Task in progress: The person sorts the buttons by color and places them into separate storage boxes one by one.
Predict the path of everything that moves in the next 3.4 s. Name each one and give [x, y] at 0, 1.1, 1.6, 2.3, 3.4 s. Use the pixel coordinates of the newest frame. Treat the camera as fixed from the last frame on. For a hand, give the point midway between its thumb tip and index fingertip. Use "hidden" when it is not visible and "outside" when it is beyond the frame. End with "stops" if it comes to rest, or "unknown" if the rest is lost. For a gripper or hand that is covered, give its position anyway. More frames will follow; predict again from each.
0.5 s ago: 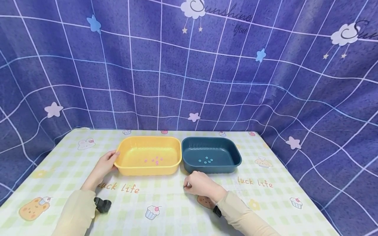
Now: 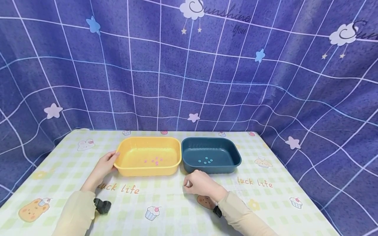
small light blue button: [188, 184] [192, 165] [198, 157] [208, 150] [219, 153]
right hand: [181, 187] [187, 166] [194, 157] [203, 151] [215, 154]

